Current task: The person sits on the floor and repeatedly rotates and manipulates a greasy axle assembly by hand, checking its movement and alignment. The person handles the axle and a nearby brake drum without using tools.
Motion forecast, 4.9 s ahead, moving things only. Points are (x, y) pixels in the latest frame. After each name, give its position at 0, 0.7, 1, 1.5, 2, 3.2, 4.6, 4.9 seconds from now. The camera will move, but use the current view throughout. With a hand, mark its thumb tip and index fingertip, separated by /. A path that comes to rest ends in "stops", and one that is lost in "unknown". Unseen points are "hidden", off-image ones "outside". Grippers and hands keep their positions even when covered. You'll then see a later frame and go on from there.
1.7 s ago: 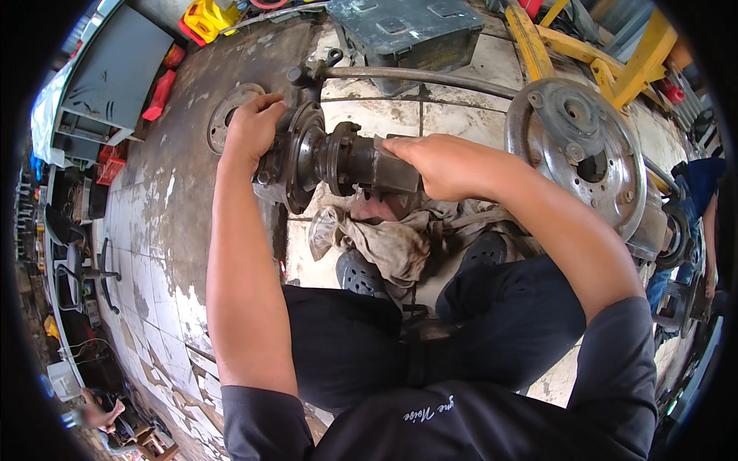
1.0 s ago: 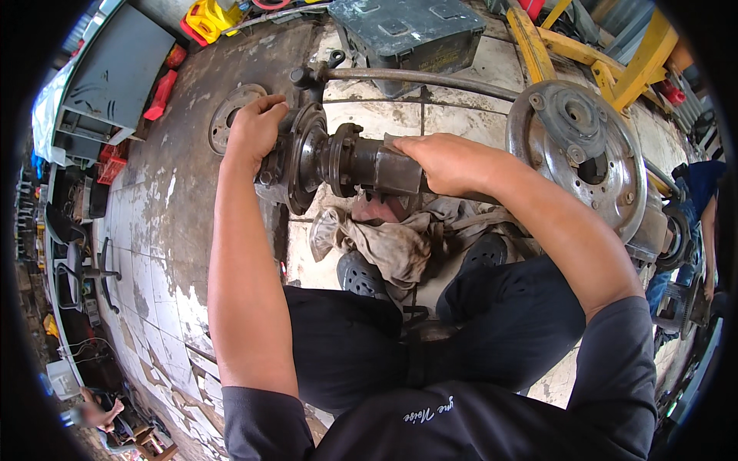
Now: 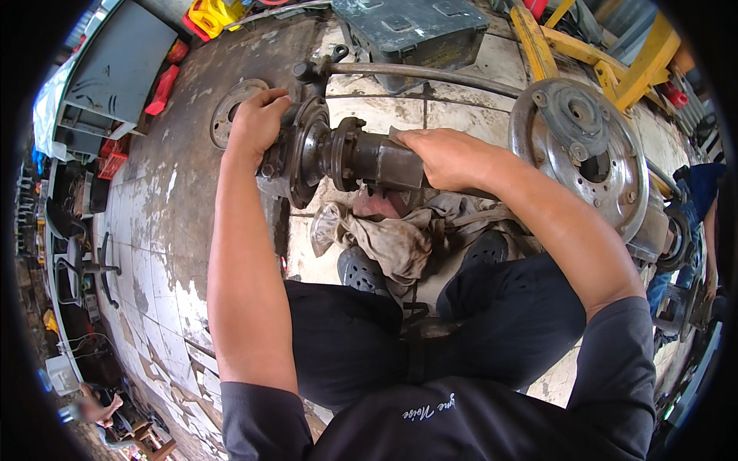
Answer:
grey-brown piece of sandpaper: (395, 136) (394, 141) (391, 143) (392, 140) (383, 149) (381, 152) (386, 144) (385, 142)
right hand: (434, 164)/(406, 140) (442, 166)/(404, 142) (441, 170)/(403, 144) (438, 168)/(404, 144) (434, 175)/(391, 150) (402, 200)/(393, 172) (433, 170)/(401, 145) (424, 168)/(398, 145)

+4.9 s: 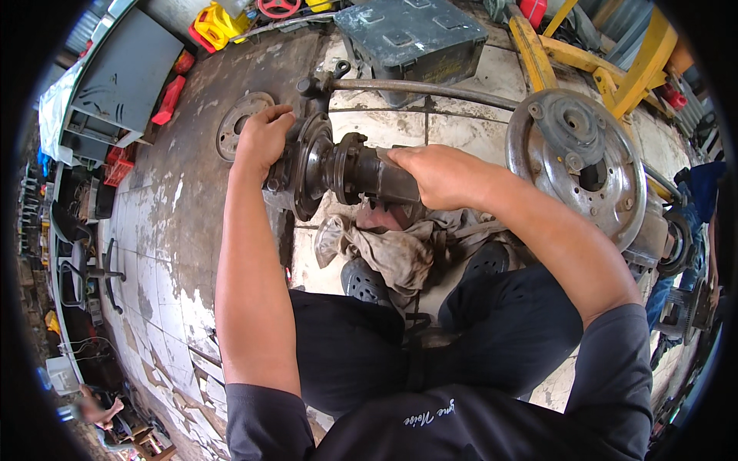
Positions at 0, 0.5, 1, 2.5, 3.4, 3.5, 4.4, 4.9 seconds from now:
grey-brown piece of sandpaper: (385, 157) (385, 155) (386, 157) (388, 160) (384, 160) (387, 156) (395, 155) (403, 152)
right hand: (423, 181)/(399, 160) (419, 178)/(397, 154) (430, 180)/(398, 158) (429, 185)/(396, 162) (435, 188)/(396, 165) (438, 184)/(406, 164) (440, 180)/(407, 158) (444, 177)/(414, 156)

